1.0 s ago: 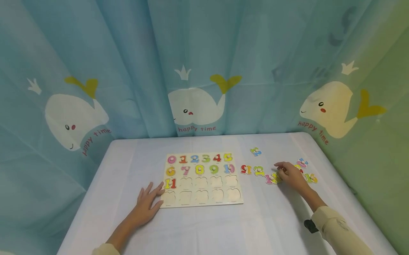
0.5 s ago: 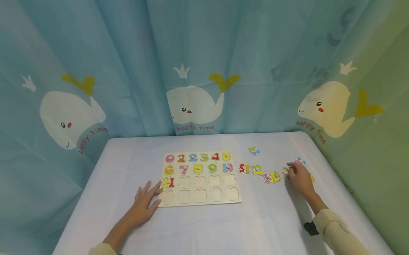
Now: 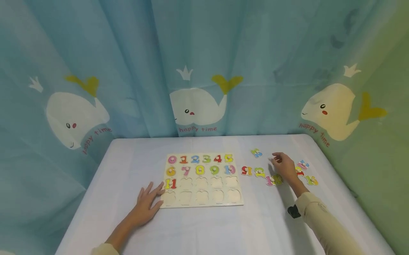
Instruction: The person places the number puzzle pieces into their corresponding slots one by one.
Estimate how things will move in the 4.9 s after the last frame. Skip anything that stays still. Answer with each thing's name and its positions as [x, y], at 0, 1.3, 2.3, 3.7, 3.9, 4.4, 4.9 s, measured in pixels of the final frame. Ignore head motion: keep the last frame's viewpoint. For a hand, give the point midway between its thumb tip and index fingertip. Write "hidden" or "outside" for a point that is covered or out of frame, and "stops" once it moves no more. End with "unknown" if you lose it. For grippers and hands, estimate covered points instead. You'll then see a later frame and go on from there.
green and blue number 12 piece: [256, 153] [203, 176] [184, 183] stops
right hand: [274, 158] [203, 174] [184, 182] [249, 169] [256, 167] [258, 170] [256, 171]

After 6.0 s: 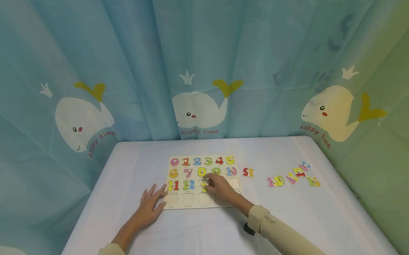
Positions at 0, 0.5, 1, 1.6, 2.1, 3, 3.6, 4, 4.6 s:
pink and yellow number 14 piece: [272, 182] [272, 182] [272, 182] [272, 182] [272, 182] [264, 180] [233, 186] [219, 184] [217, 184]
right hand: [204, 184] [201, 183] [213, 175] [258, 164] [280, 166] [263, 177] [233, 183] [219, 183] [215, 182]

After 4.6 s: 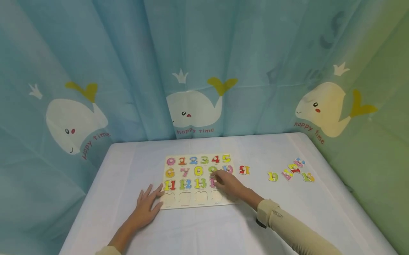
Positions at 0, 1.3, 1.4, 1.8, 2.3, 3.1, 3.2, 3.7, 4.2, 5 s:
yellow and red number 15 piece: [244, 170] [244, 170] [244, 170] [244, 170] [244, 170] [244, 170] [243, 169] [239, 172] [229, 180] [228, 181]
right hand: [212, 181] [285, 166] [287, 167] [292, 167] [288, 166] [242, 168] [242, 169] [239, 168] [230, 174] [230, 175]

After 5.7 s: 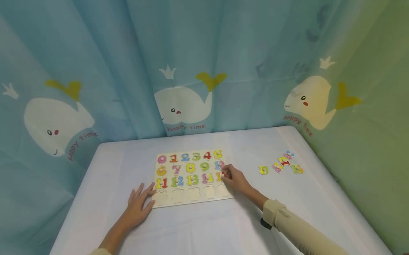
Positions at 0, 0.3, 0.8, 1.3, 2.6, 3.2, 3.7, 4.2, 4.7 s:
green and orange number 16 piece: [297, 169] [297, 169] [297, 169] [297, 169] hidden [198, 183] [171, 194] [162, 193] [159, 194]
right hand: [222, 174] [229, 173] [258, 168] [269, 166] unknown

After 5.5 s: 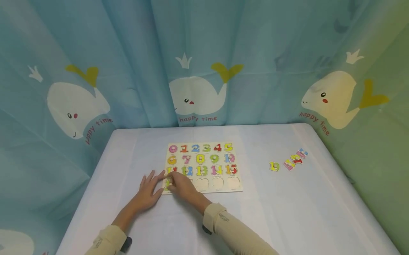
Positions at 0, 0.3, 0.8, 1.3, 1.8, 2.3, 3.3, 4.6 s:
yellow and pink number 17 piece: [289, 164] [289, 164] [289, 164] [289, 164] [289, 164] [289, 164] [282, 161] [194, 185]
right hand: [167, 182] [169, 181] [203, 171] [242, 161] [279, 158] [297, 160] [284, 160] [193, 181]

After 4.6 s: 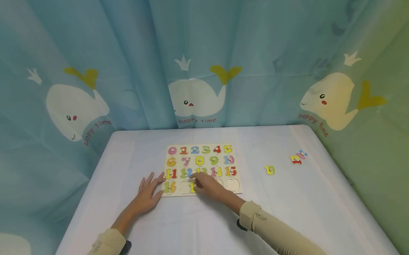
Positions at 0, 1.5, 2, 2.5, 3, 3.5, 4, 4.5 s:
red and yellow number 18 piece: [295, 160] [295, 160] [295, 160] [295, 159] [293, 159] [267, 162] [230, 177] [206, 186]
right hand: [192, 183] [217, 169] [273, 155] [296, 157] [294, 157] [267, 158] [230, 174] [205, 185]

